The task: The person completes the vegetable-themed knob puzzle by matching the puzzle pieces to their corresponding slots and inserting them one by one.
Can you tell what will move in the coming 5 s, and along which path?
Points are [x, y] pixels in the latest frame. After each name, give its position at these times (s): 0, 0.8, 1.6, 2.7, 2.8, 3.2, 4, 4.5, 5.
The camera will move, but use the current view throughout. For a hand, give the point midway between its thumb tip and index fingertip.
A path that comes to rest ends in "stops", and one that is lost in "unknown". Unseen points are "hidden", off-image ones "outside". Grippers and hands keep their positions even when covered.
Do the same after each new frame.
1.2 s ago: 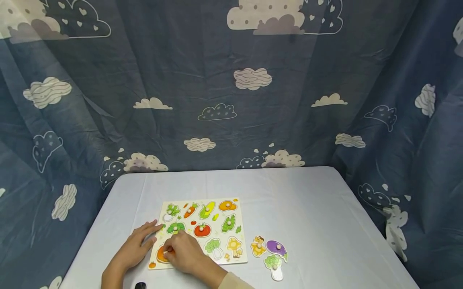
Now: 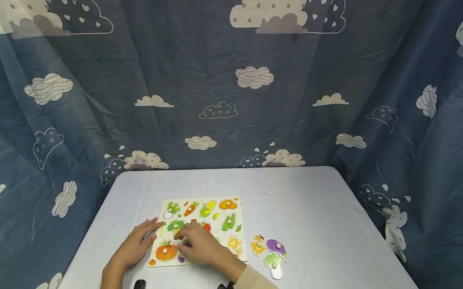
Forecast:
purple eggplant puzzle piece: [276, 247] [276, 247] [276, 247] [276, 246] [276, 246] [278, 246] [282, 232] [261, 227] [242, 228]
right hand: [184, 241] [223, 224] [264, 227] [280, 246] [282, 246] [284, 247] [287, 233] [266, 228] [244, 228]

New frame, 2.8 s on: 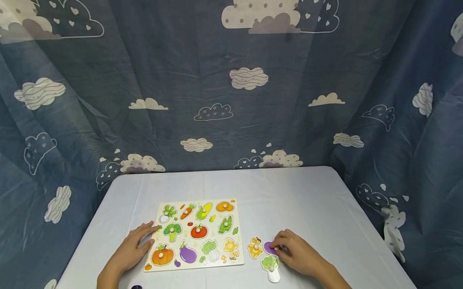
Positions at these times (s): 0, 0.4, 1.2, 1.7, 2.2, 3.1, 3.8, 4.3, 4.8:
purple eggplant puzzle piece: [273, 249] [274, 249] [279, 235] [257, 230] [238, 230] [204, 241] [188, 251] stops
right hand: [278, 249] [281, 250] [284, 235] [262, 230] [240, 230] [209, 242] [196, 250] [193, 253] [191, 252]

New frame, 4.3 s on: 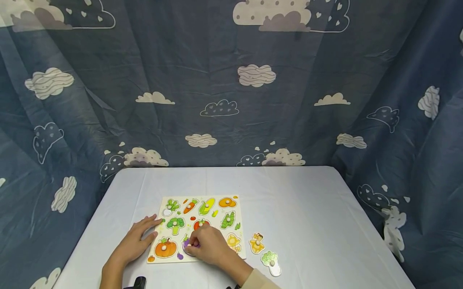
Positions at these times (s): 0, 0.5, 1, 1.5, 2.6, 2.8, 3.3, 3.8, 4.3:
right hand: [196, 247] [194, 247] [197, 245] [224, 229] [264, 239] [269, 244] [275, 253] [276, 263] [277, 266]

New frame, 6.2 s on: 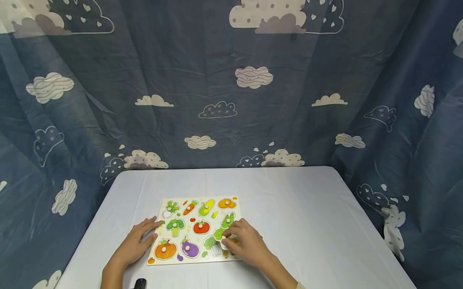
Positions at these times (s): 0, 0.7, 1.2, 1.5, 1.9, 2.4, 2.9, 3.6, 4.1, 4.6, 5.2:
green and white cabbage puzzle piece: [223, 238] [211, 244] stops
right hand: [229, 238] [218, 243] [219, 244] [219, 244] [219, 245] [227, 241] [242, 238] [261, 239] [263, 243] [263, 245] [269, 242]

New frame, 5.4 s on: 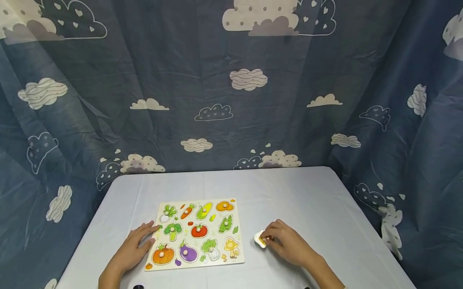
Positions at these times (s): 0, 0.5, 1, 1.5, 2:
yellow-orange mushroom puzzle piece: [261, 239] [253, 231] [238, 234] [232, 243] [230, 246]
right hand: [268, 239] [260, 231] [244, 234] [237, 241] [235, 245]

